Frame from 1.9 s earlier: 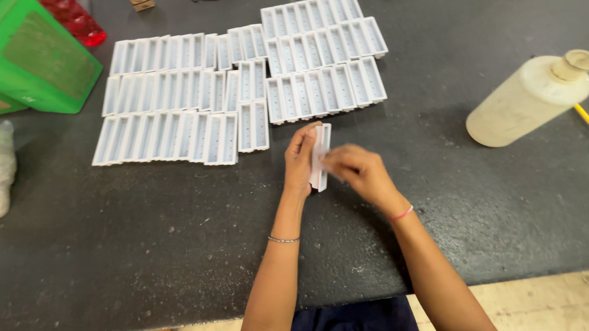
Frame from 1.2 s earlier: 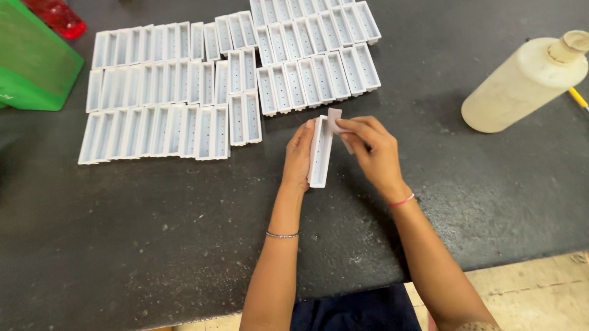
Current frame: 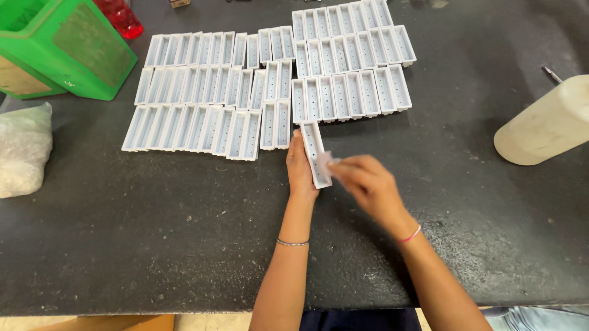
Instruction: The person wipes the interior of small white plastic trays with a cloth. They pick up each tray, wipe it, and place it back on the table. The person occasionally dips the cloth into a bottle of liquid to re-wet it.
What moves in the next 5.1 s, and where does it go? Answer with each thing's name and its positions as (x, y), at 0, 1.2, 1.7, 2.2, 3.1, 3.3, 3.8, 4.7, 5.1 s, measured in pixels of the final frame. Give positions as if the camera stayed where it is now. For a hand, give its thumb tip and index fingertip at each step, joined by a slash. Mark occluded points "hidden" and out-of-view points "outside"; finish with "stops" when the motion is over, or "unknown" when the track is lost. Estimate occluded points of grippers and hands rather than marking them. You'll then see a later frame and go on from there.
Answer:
small greyish cloth: (325, 164) (366, 139) (385, 137) (374, 144) (381, 134) (368, 135) (332, 160) (350, 145) (338, 210)
white plastic tray: (316, 154) (348, 175) (353, 176) (353, 177) (345, 170) (344, 169) (327, 160) (339, 167) (312, 152)
left hand: (295, 134)/(309, 129) (342, 144)/(353, 141) (348, 147)/(359, 146) (351, 147)/(361, 145) (336, 142)/(349, 139) (339, 141)/(347, 137) (312, 135)/(318, 130) (328, 141)/(342, 140) (290, 136)/(303, 131)
right hand: (342, 176)/(334, 163) (367, 156)/(366, 142) (387, 145)/(389, 132) (376, 148)/(380, 135) (383, 144)/(387, 131) (374, 147)/(375, 131) (345, 173)/(334, 158) (358, 159)/(352, 145) (348, 207)/(335, 204)

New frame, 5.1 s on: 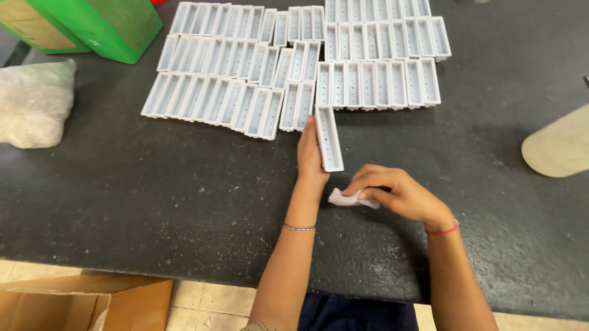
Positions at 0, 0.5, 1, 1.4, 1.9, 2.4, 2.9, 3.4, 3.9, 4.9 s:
small greyish cloth: (352, 198) (366, 179) (364, 175) (345, 175) (334, 167) (484, 122) (483, 124) (489, 122) (479, 125) (395, 137)
white plastic tray: (329, 139) (346, 141) (352, 142) (341, 142) (317, 134) (319, 125) (317, 135) stops
white plastic tray: (430, 81) (430, 81) (430, 81) (430, 81) (430, 81) (430, 81) (430, 81) (437, 112) (412, 159) (372, 163)
left hand: (309, 119)/(322, 116) (321, 127)/(331, 123) (330, 130)/(319, 120) (311, 136)/(306, 121) (290, 133)/(292, 119) (336, 131)/(335, 116) (399, 124)/(402, 103) (428, 143)/(418, 131) (394, 166)/(387, 136) (369, 126)/(388, 130)
right hand: (363, 196)/(350, 191) (370, 178)/(362, 155) (369, 172)/(368, 158) (352, 174)/(349, 161) (343, 167)/(338, 151) (493, 125)/(500, 117) (493, 127)/(497, 121) (501, 126)/(504, 120) (489, 128)/(493, 122) (407, 132)/(405, 129)

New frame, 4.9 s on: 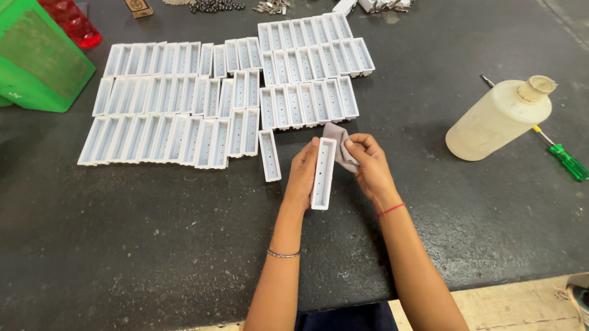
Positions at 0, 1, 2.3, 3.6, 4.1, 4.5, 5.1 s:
small greyish cloth: (341, 147) (342, 150) (346, 141) (303, 184) (304, 214) (305, 205) (310, 159)
left hand: (315, 141)/(333, 141) (304, 140)/(336, 146) (312, 147)/(323, 145) (306, 142)/(319, 137) (304, 143)/(319, 138) (306, 143)/(321, 138) (305, 142)/(314, 146)
right hand: (350, 141)/(348, 138) (358, 145)/(339, 135) (347, 144)/(352, 129) (319, 189)/(301, 182) (329, 219)/(308, 214) (330, 212)/(309, 207) (320, 172)/(310, 161)

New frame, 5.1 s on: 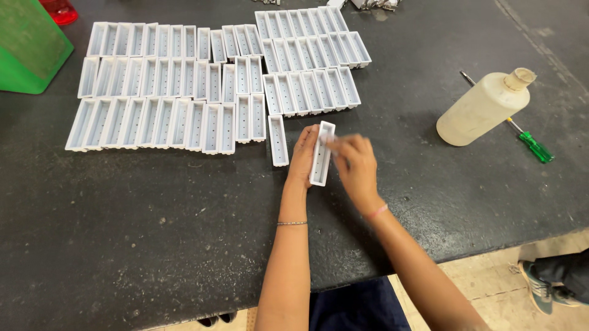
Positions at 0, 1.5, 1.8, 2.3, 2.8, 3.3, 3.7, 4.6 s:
small greyish cloth: (327, 141) (342, 175) (314, 173) (314, 170) (316, 165) (331, 164) (309, 184) (362, 127)
white plastic tray: (322, 154) (332, 139) (306, 144) (294, 140) (301, 129) (307, 132) (291, 139) (291, 139)
left hand: (314, 127)/(322, 131) (316, 119)/(311, 106) (250, 123)/(247, 115) (263, 121)/(259, 112) (271, 120)/(272, 115) (269, 123)/(270, 118) (271, 124)/(272, 121) (275, 123)/(276, 118)
right hand: (336, 154)/(327, 143) (346, 175)/(344, 161) (320, 172)/(317, 160) (321, 171)/(311, 151) (319, 166)/(310, 150) (334, 164)/(326, 140) (312, 184)/(301, 154) (363, 127)/(357, 102)

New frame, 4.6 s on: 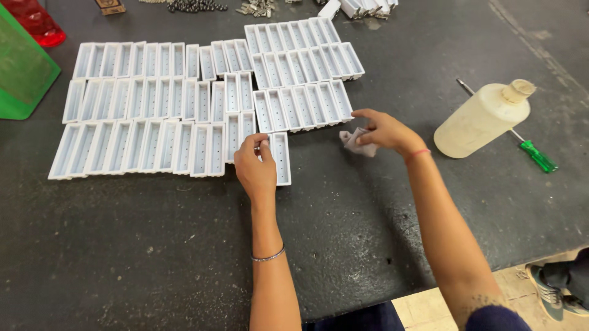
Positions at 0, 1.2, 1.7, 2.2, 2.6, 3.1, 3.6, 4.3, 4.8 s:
small greyish cloth: (357, 142) (360, 182) (367, 178) (367, 179) (367, 179) (365, 184) (377, 145) (346, 140) (321, 195)
white plastic tray: (281, 159) (292, 159) (301, 150) (294, 153) (283, 153) stops
white plastic tray: (342, 100) (347, 150) (360, 144) (360, 148) (359, 148) (346, 145) (322, 155) (322, 174) (320, 168)
left hand: (265, 142)/(266, 137) (321, 150)/(317, 147) (296, 162)/(299, 146) (322, 162)/(321, 152) (308, 163)/(303, 155) (323, 136)/(327, 134) (299, 136)/(314, 132) (317, 143)/(326, 142) (311, 141)/(320, 140)
right hand: (357, 142)/(351, 115) (362, 179)/(363, 167) (369, 174)/(372, 164) (369, 175)/(373, 163) (369, 176)/(373, 163) (367, 177)/(368, 165) (384, 145)/(381, 134) (354, 149)/(352, 135) (335, 207)/(324, 198)

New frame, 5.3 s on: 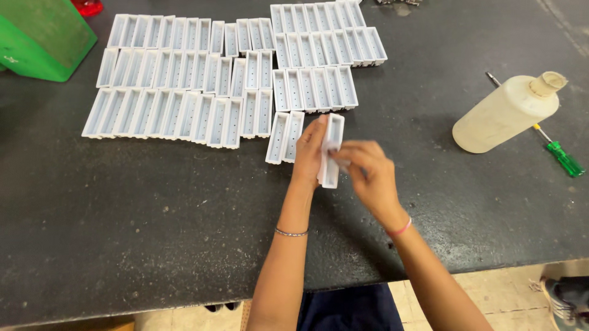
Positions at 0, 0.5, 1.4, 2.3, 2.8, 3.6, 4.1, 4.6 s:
small greyish cloth: (337, 158) (331, 196) (351, 188) (360, 139) (375, 137) (374, 133) (376, 129) (378, 130)
white plastic tray: (331, 151) (321, 142) (346, 149) (308, 138) (308, 138) (308, 138) (308, 138) (303, 136)
left hand: (321, 119)/(333, 120) (304, 114)/(319, 115) (328, 127)/(332, 122) (284, 138)/(284, 127) (305, 135)/(300, 124) (291, 136)/(287, 123) (305, 131)/(294, 118) (301, 131)/(290, 130)
right hand: (351, 163)/(335, 152) (347, 208)/(333, 197) (356, 188)/(355, 174) (364, 142)/(357, 126) (380, 134)/(380, 124) (378, 131)/(377, 120) (380, 127)/(380, 116) (382, 128)/(382, 116)

